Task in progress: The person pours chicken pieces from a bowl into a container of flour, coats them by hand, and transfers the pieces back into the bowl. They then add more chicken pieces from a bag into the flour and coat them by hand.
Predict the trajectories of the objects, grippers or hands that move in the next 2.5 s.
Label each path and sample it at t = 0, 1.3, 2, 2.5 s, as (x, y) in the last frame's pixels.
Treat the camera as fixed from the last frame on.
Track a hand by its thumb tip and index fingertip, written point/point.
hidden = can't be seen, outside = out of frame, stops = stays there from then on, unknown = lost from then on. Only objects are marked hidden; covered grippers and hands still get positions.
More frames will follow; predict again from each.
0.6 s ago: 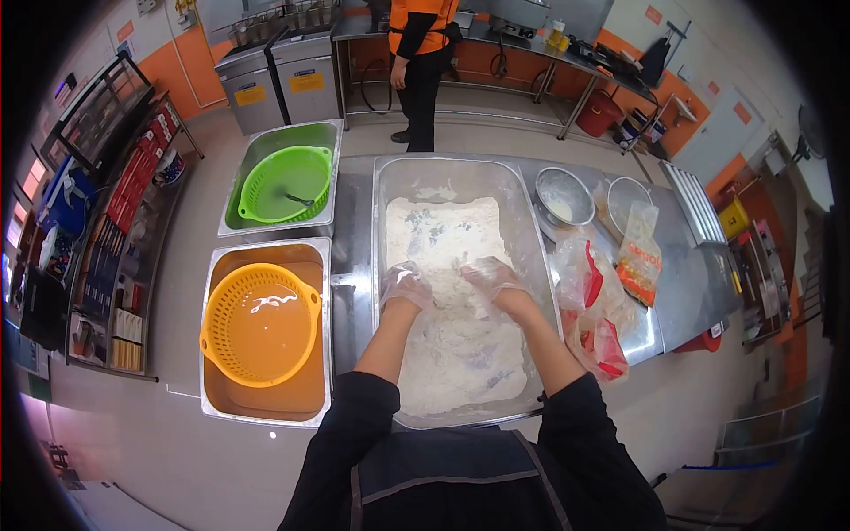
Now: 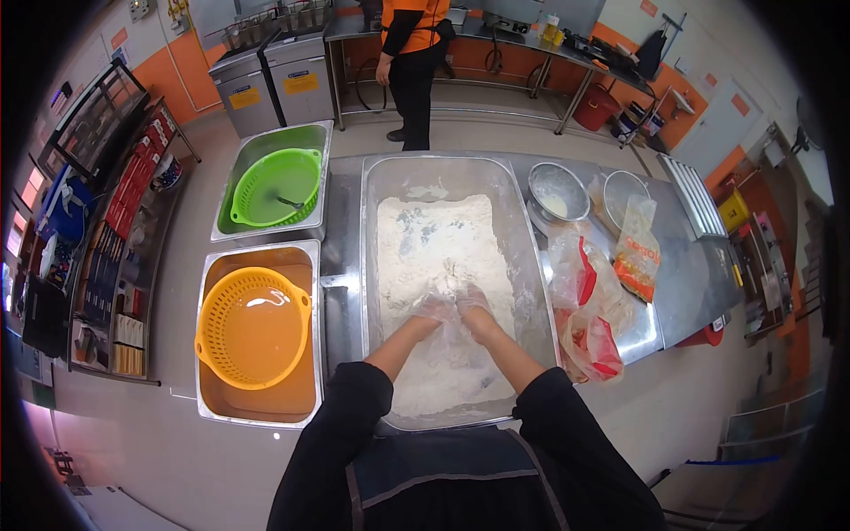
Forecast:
flour-coated chicken pieces: (452, 281) (435, 290) (435, 283) (438, 275)
left hand: (453, 305)/(452, 305) (420, 263)/(411, 267) (435, 305)/(418, 301) (418, 267)/(411, 265)
right hand: (454, 292)/(454, 286) (444, 281)/(451, 277) (439, 283)/(451, 275) (452, 257)/(454, 255)

